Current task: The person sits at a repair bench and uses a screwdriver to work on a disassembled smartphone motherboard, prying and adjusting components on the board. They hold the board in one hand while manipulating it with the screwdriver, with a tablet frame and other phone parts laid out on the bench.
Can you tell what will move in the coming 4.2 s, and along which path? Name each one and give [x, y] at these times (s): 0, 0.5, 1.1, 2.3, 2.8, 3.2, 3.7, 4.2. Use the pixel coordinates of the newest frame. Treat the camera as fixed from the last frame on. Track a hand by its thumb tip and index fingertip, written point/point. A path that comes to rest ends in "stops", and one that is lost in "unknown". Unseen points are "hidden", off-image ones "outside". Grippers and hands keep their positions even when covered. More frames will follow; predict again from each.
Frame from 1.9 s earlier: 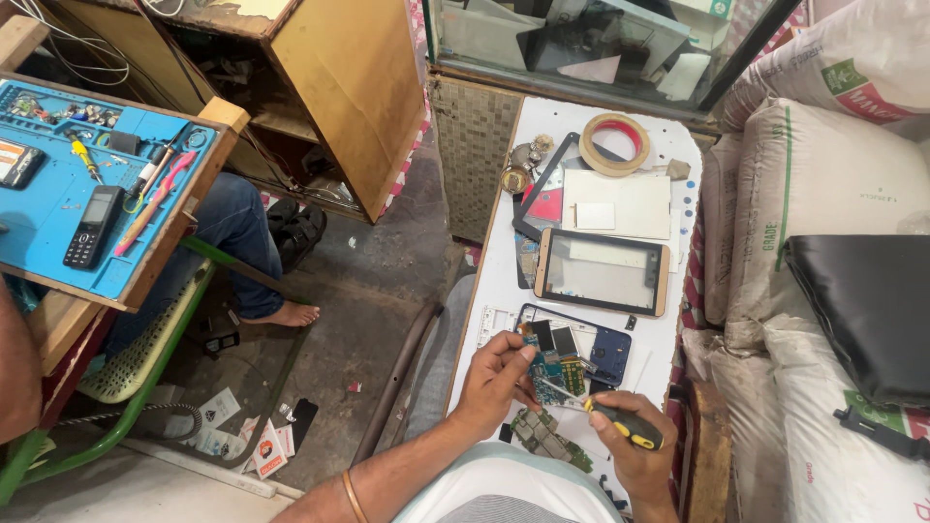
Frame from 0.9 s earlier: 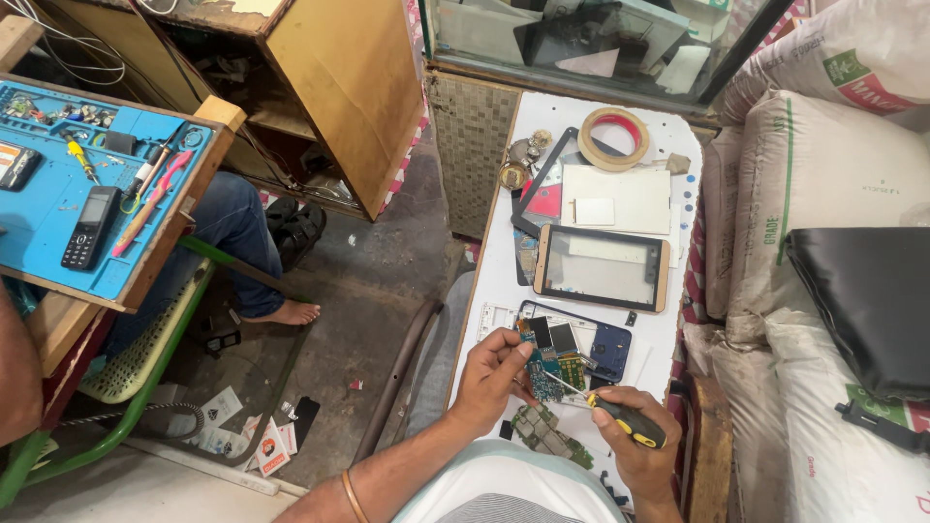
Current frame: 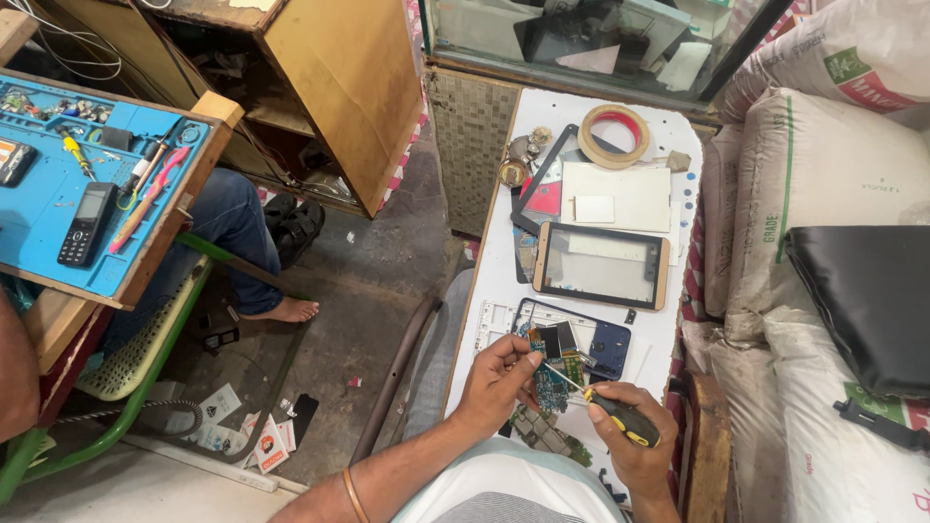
teal phone motherboard: [548, 378] [547, 372] [548, 373] [534, 315] [539, 317] [539, 320] [546, 331] [551, 336]
black and yellow screwdriver: [599, 401] [610, 402] [649, 390] [618, 382] [610, 385] [596, 387] stops
left hand: [535, 358]/[540, 361] [533, 354]/[536, 359] [536, 355]/[540, 361] [516, 307]/[523, 309] [520, 307]/[527, 306] [524, 310]/[531, 308] [531, 320]/[537, 321] [535, 323]/[539, 323]
right hand: [594, 408]/[601, 392] [605, 405]/[612, 389] [636, 394]/[642, 378] [608, 396]/[618, 370] [600, 395]/[612, 371] [586, 392]/[594, 370] stops

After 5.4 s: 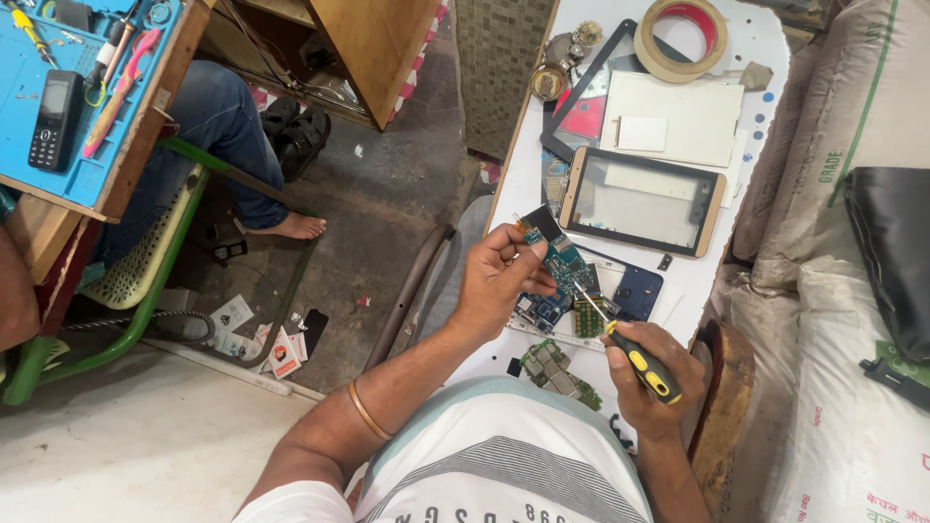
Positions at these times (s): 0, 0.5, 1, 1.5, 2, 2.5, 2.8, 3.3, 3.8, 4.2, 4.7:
teal phone motherboard: [558, 256] [555, 254] [557, 256] [565, 268] [560, 265] [558, 266] [562, 268] [563, 275] [564, 284] [562, 281] [565, 288]
black and yellow screwdriver: [622, 340] [622, 335] [624, 339] [615, 333] [623, 340] [635, 340] [623, 331] [642, 325] [664, 331] [625, 341] [613, 350]
left hand: [539, 247]/[538, 251] [536, 246]/[534, 248] [540, 247]/[537, 249] [547, 257]/[549, 256] [546, 258]/[548, 256] [542, 255]/[547, 252] [547, 259]/[550, 257] [550, 262]/[553, 261] [556, 274]/[559, 269] stops
right hand: [613, 343]/[625, 324] [614, 341]/[625, 321] [616, 343]/[625, 324] [608, 342]/[617, 322] [617, 344]/[624, 326] [628, 344]/[639, 325] [615, 338]/[626, 318] [635, 332]/[643, 311] [652, 335]/[658, 316] [610, 343]/[627, 327] [599, 347]/[611, 328]

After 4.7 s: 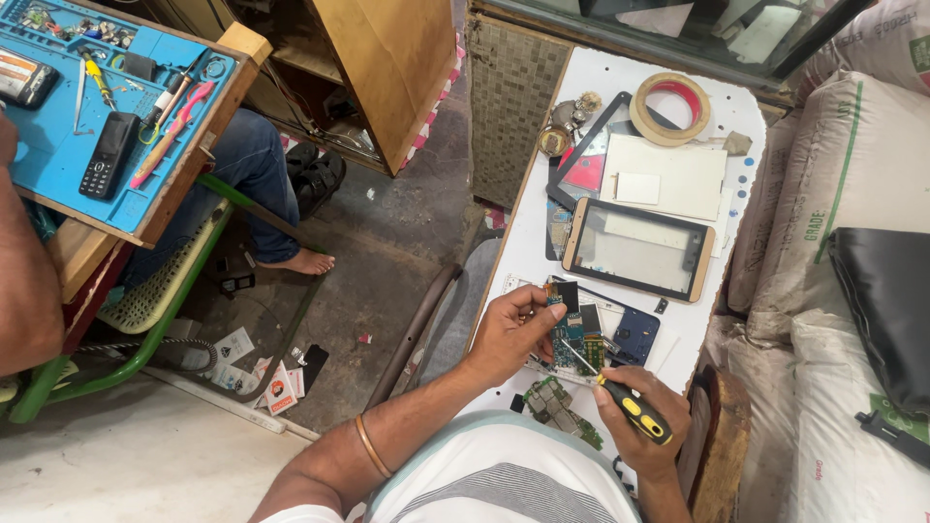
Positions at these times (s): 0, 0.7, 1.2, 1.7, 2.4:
teal phone motherboard: [567, 327] [561, 318] [563, 298] [568, 302] [570, 304]
left hand: [560, 311]/[561, 315] [552, 302]/[551, 306] [544, 297]/[544, 297] [549, 302]/[547, 300] [551, 304]/[549, 301]

